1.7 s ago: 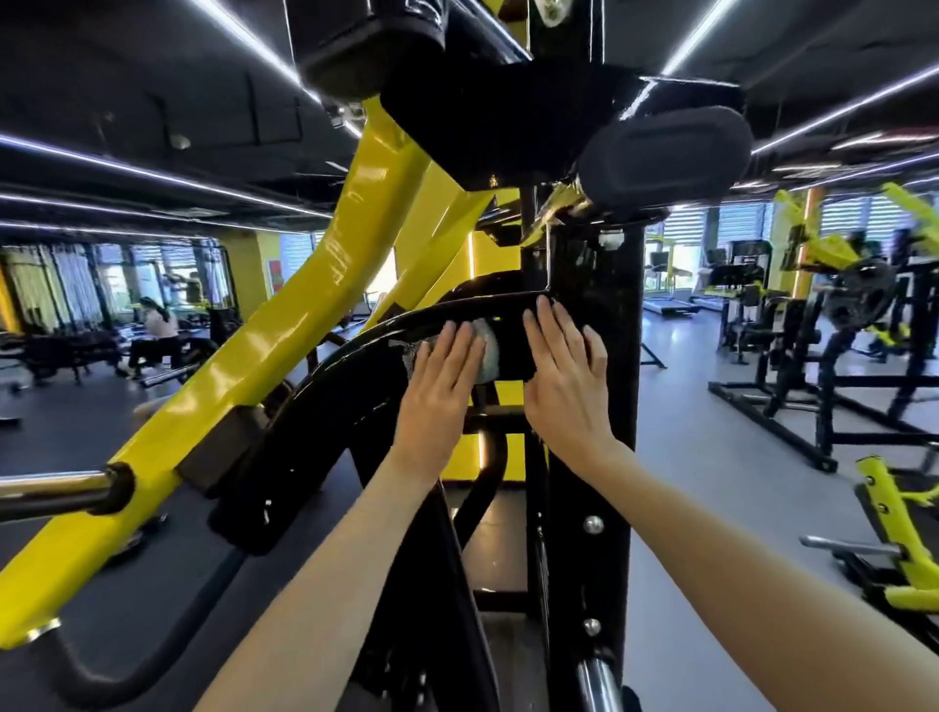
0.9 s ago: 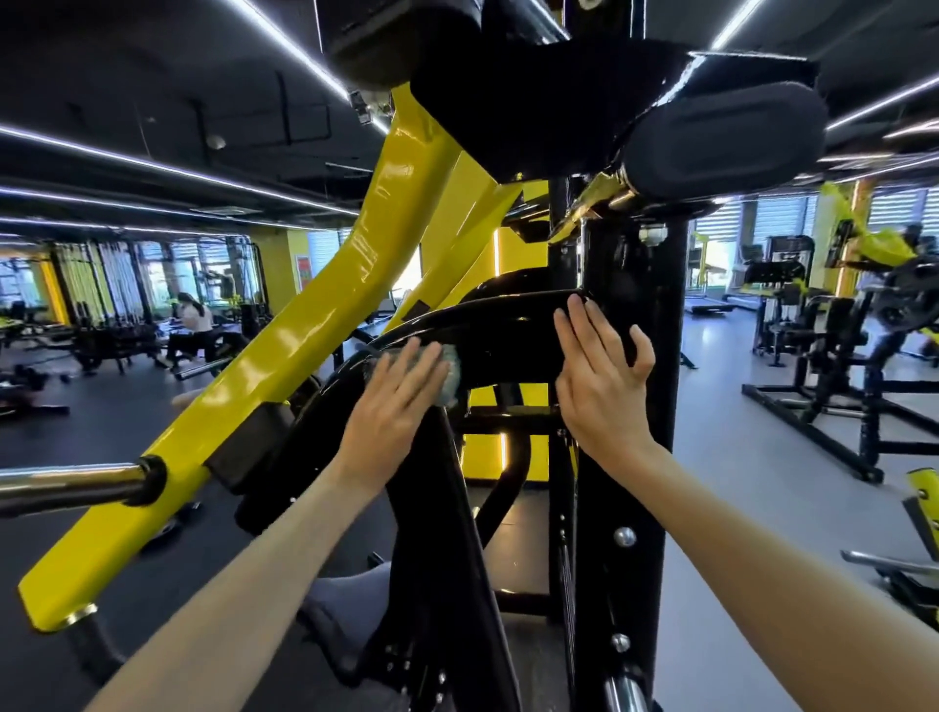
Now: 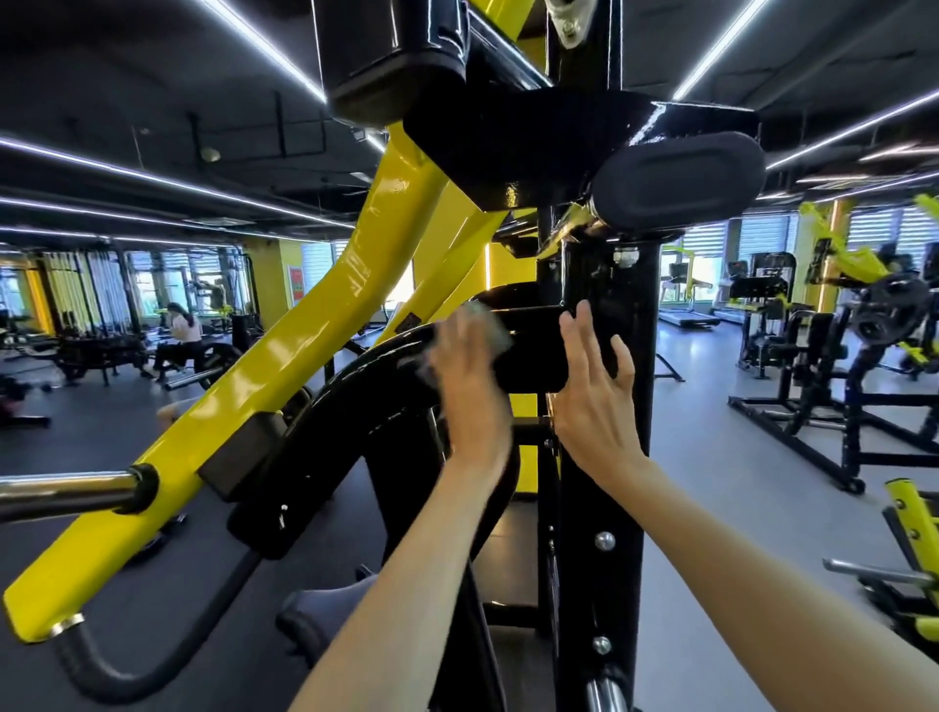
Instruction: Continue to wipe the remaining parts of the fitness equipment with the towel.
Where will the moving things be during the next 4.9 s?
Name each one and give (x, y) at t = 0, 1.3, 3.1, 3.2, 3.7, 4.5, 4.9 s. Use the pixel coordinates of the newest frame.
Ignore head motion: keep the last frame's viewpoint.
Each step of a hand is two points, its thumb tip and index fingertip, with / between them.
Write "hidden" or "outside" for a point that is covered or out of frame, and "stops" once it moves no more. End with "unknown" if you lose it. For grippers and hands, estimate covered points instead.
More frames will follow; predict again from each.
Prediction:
gray-green cleaning towel: (467, 342) (298, 490) (275, 530) (267, 539) (275, 551) (294, 525) (258, 486)
left hand: (475, 373)/(474, 308) (341, 494)/(286, 461) (319, 522)/(280, 495) (326, 523)/(300, 487) (287, 577)/(243, 536) (307, 565)/(282, 501) (271, 520)/(242, 465)
right hand: (572, 378)/(574, 309) (329, 450)/(307, 414) (300, 467)/(285, 432) (298, 468)/(279, 430) (306, 457)/(286, 430) (304, 466)/(286, 432) (355, 448)/(330, 411)

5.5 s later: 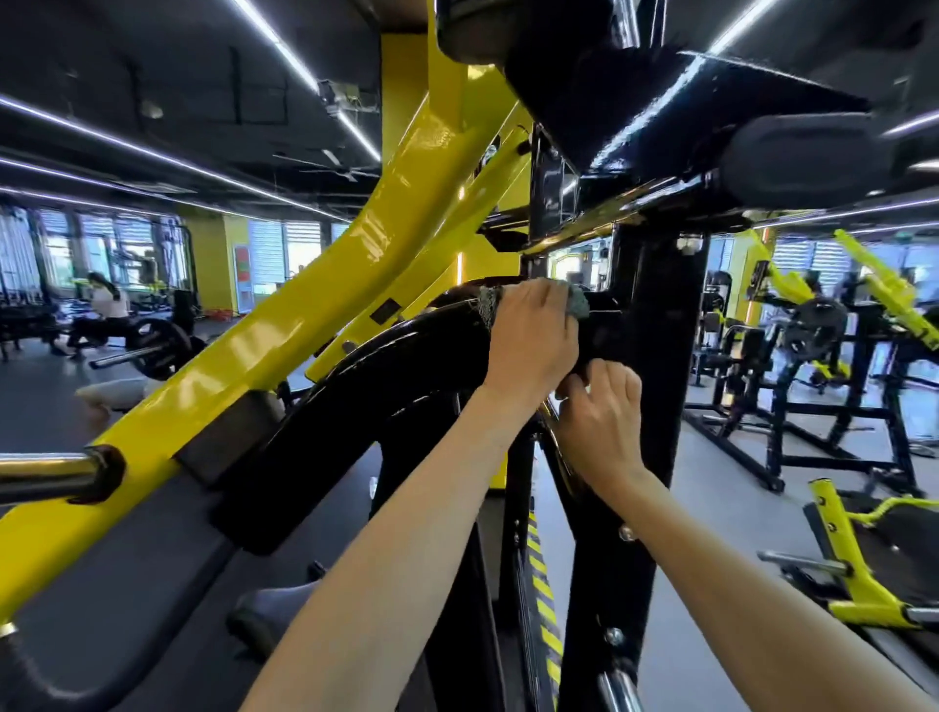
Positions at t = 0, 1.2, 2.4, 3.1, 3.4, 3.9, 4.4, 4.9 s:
gray-green cleaning towel: (534, 302) outside outside outside outside outside outside outside
left hand: (559, 312)/(559, 303) outside outside outside outside outside outside outside
right hand: (580, 389)/(579, 394) outside outside outside outside outside outside outside

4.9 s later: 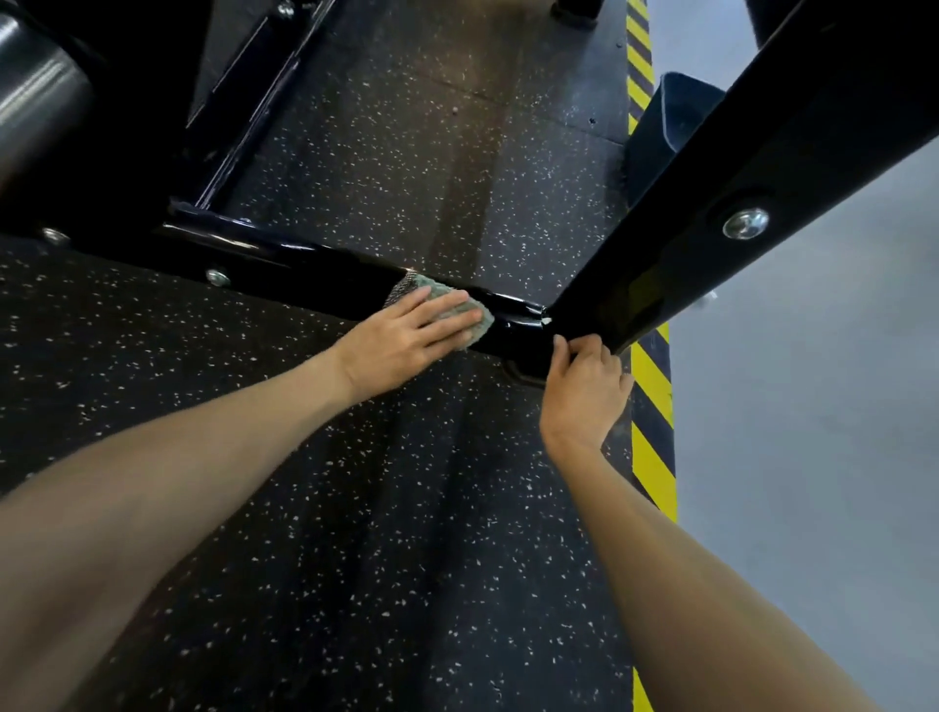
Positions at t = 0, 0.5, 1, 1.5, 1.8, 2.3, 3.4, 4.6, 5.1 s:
gray-green cleaning towel: (442, 308) (496, 319) (447, 300) (462, 322) (341, 269) (400, 291) (265, 251) (471, 333) (304, 249)
left hand: (424, 336)/(463, 320) (486, 352)/(518, 339) (438, 321)/(476, 290) (460, 359)/(495, 329) (328, 310)/(355, 250) (388, 325)/(425, 279) (267, 321)/(263, 220) (466, 328)/(491, 321) (302, 296)/(305, 250)
right hand: (561, 338)/(571, 357) (566, 331)/(572, 347) (571, 324)/(574, 347) (576, 331)/(575, 350) (494, 325)/(509, 291) (451, 319)/(475, 284) (416, 309)/(448, 278) (510, 348)/(500, 282) (509, 350)/(512, 291)

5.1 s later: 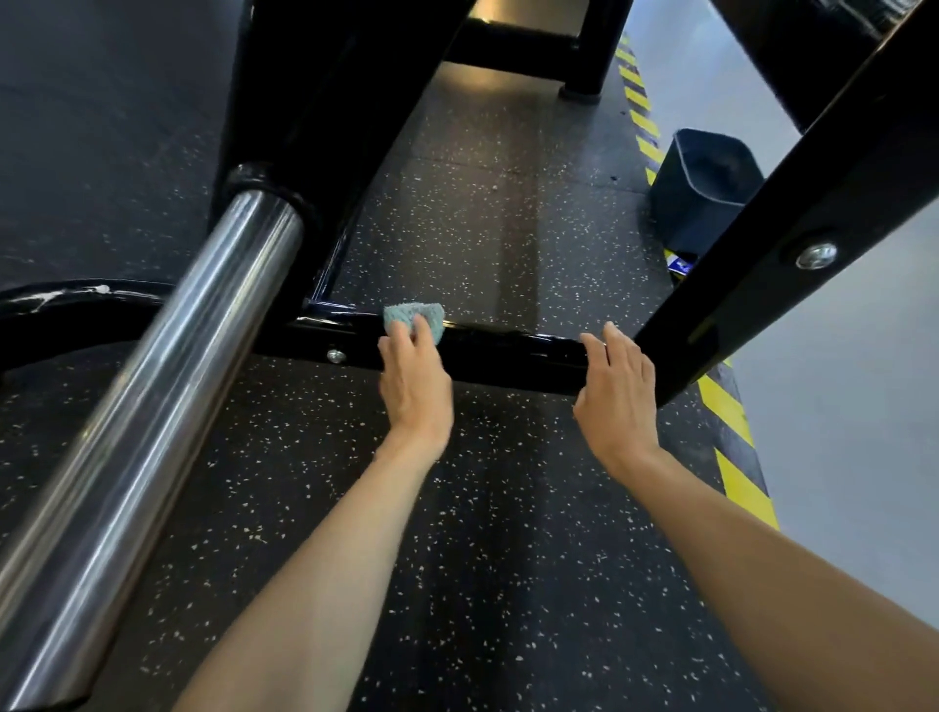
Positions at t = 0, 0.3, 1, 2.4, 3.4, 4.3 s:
gray-green cleaning towel: (414, 323) (539, 337) (213, 391) (43, 284) (63, 277) (39, 298)
left hand: (416, 363)/(413, 324) (538, 368)/(547, 339) (211, 390)/(221, 380) (38, 326)/(63, 288) (55, 337)/(70, 290) (52, 347)/(55, 303)
right hand: (599, 389)/(593, 337) (608, 401)/(599, 361) (294, 493)/(249, 480) (154, 302)/(161, 280) (151, 303)/(171, 282) (155, 298)/(171, 281)

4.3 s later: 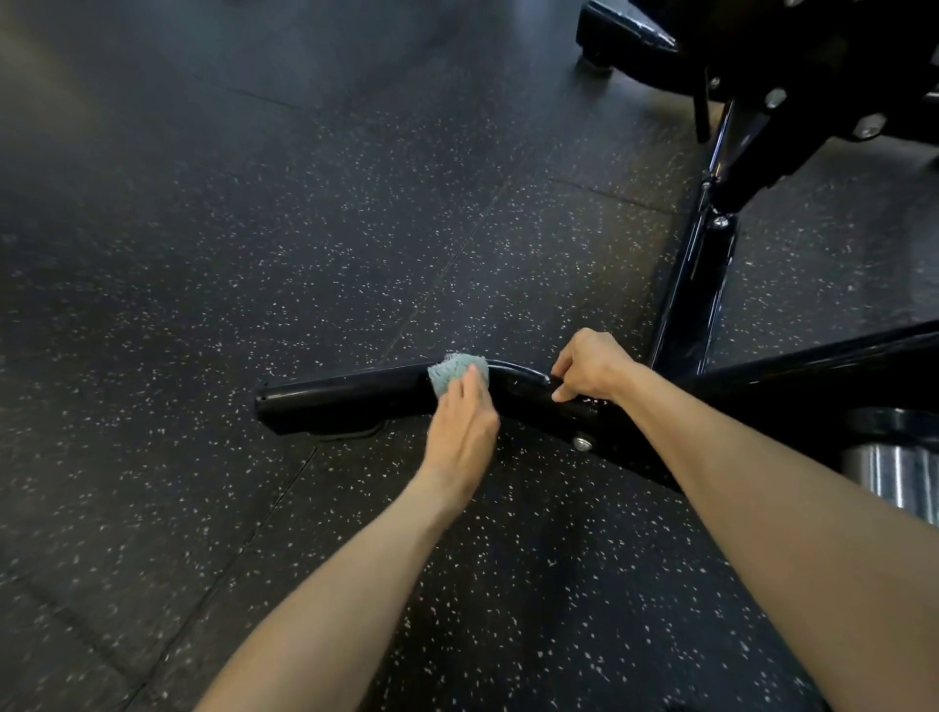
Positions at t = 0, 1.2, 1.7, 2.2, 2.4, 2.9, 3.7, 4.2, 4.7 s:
gray-green cleaning towel: (458, 374) (309, 374) (297, 375) (429, 356) (457, 362) (460, 376) (450, 373) (426, 378) (515, 374)
left hand: (460, 422)/(467, 381) (309, 403)/(326, 381) (305, 405)/(319, 392) (448, 386)/(450, 363) (477, 376)/(461, 365) (464, 398)/(446, 352) (447, 380)/(449, 359) (424, 364)/(423, 370) (511, 362)/(523, 364)
right hand: (552, 399)/(555, 376) (496, 390)/(498, 357) (495, 394)/(499, 359) (501, 392)/(497, 359) (505, 397)/(495, 360) (507, 393)/(495, 351) (503, 392)/(493, 357) (546, 383)/(542, 353) (594, 361)/(586, 358)

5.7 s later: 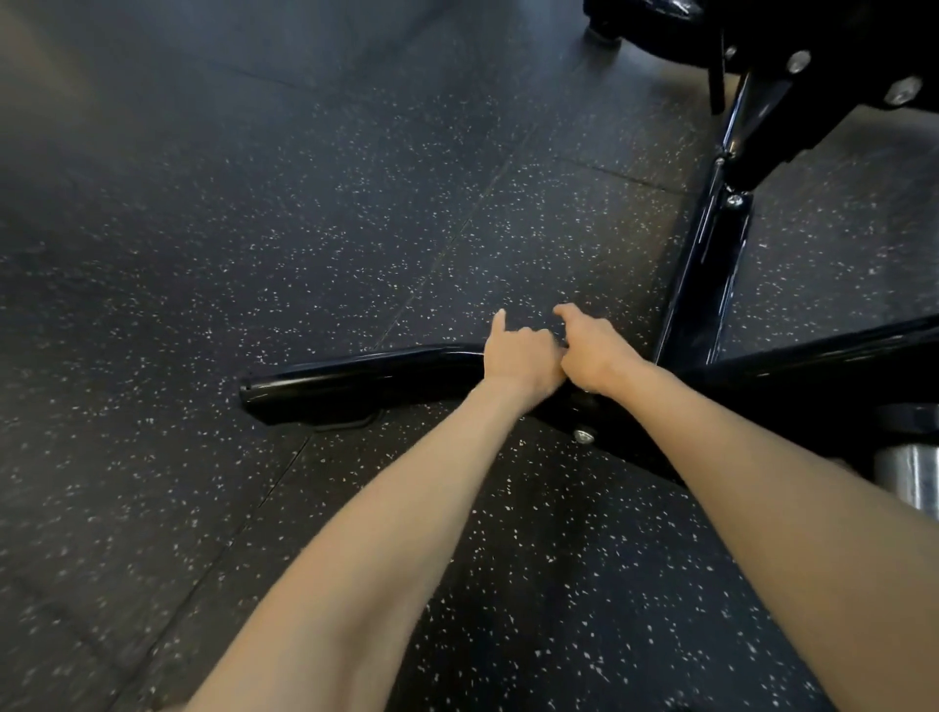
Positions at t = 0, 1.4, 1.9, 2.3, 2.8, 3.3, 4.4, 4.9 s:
gray-green cleaning towel: hidden (459, 375) (479, 384) (340, 387) hidden hidden hidden hidden
left hand: (552, 346)/(547, 359) (515, 360)/(504, 363) (469, 376)/(504, 371) (240, 320)/(363, 331) unknown
right hand: (565, 350)/(558, 304) (570, 357)/(559, 319) (542, 306)/(538, 293) (319, 317)/(328, 343) unknown

